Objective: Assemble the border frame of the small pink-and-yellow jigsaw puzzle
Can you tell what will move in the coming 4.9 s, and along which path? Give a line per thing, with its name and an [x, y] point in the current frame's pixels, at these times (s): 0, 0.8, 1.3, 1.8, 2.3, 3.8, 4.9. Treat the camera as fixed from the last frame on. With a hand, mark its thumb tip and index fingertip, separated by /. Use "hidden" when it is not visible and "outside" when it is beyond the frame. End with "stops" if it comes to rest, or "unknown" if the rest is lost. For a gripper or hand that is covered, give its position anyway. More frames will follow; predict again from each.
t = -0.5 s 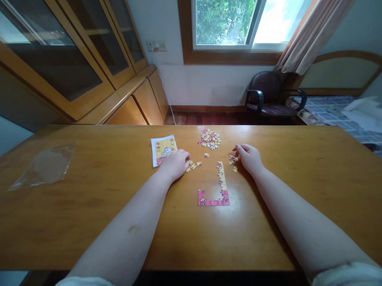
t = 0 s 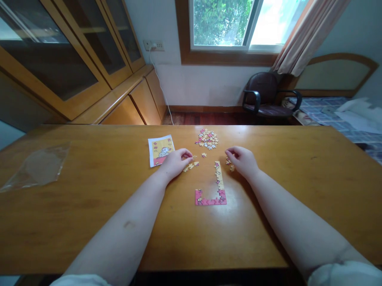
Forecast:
yellow edge puzzle piece: [195, 156] [201, 163] stops
left hand: [192, 159]/[191, 159] [199, 164]/[196, 164] [199, 164]/[198, 163] [198, 164]/[196, 163] [198, 165]/[198, 164] [197, 165]/[200, 165] [197, 164]/[197, 164]
right hand: [227, 152]/[227, 155] [206, 163]/[205, 162] [205, 164]/[204, 165] stops

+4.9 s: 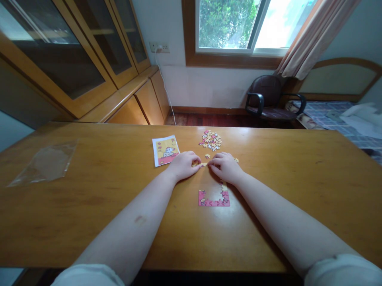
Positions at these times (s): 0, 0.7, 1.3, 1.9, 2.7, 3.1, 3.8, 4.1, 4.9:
yellow patterned puzzle piece: [207, 156] [207, 156] [207, 156] [207, 156] [207, 157] [213, 159] [214, 160] [214, 163] [203, 174]
left hand: [201, 165]/[200, 165] [200, 165]/[199, 164] [196, 159]/[197, 161] [196, 159]/[198, 161] [198, 159]/[199, 161] [197, 159]/[199, 162] [197, 159]/[199, 162] [197, 159]/[199, 161] [201, 165]/[200, 164]
right hand: [211, 165]/[208, 167] [230, 147]/[228, 151] [221, 154]/[219, 148] [213, 162]/[212, 153] [208, 164]/[204, 160] [214, 159]/[215, 158] [215, 161]/[216, 160] [216, 164]/[215, 163] [205, 175]/[203, 173]

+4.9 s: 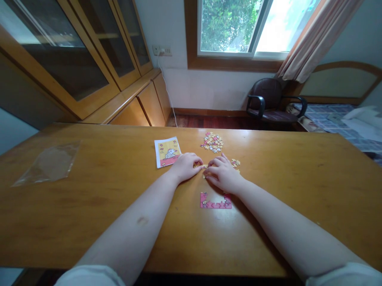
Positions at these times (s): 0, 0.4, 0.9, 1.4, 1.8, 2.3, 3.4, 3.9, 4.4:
right hand: [207, 176]/[204, 175] [207, 177]/[207, 177] [205, 178]/[205, 177] [205, 178]/[205, 177] [233, 155]/[230, 155] [234, 154]/[228, 154] [227, 161]/[223, 157] [228, 160]/[224, 156] [228, 163]/[224, 158]

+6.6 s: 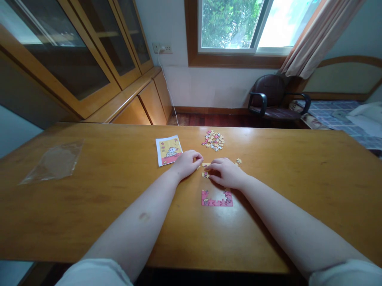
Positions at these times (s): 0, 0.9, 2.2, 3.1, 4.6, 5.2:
left hand: [202, 160]/[202, 162] [204, 170]/[204, 171] [207, 175]/[204, 174] [202, 163]/[202, 165] stops
right hand: [210, 176]/[205, 171] [210, 173]/[207, 174] [209, 175]/[208, 174] [210, 171]/[210, 171] [208, 167]/[209, 170] [208, 168]/[210, 170]

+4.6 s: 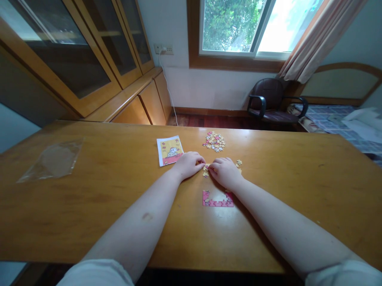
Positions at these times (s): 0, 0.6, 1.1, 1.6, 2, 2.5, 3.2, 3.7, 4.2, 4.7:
left hand: [204, 164]/[204, 166] [204, 165]/[204, 166] [204, 166]/[204, 166] [204, 166]/[204, 166] [204, 166]/[204, 166] [204, 166]/[204, 165] [204, 167]/[203, 167] [205, 177]/[203, 176] stops
right hand: [209, 168]/[210, 171] [209, 168]/[210, 171] [209, 168]/[210, 170] [210, 169]/[209, 171] [205, 179]/[206, 174] [207, 179]/[207, 176] stops

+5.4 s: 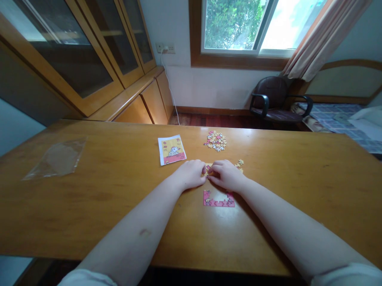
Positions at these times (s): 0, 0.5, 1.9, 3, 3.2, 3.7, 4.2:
left hand: [205, 177]/[204, 175] [205, 172]/[205, 170] [206, 172]/[206, 169] [204, 173]/[207, 161] [205, 172]/[207, 163] [206, 172]/[205, 165] [206, 169]/[206, 161]
right hand: [209, 177]/[210, 175] [209, 174]/[209, 172] [208, 173]/[209, 172] [227, 153]/[226, 155] [239, 146]/[236, 147] [244, 144]/[241, 145] [236, 157]/[237, 160]

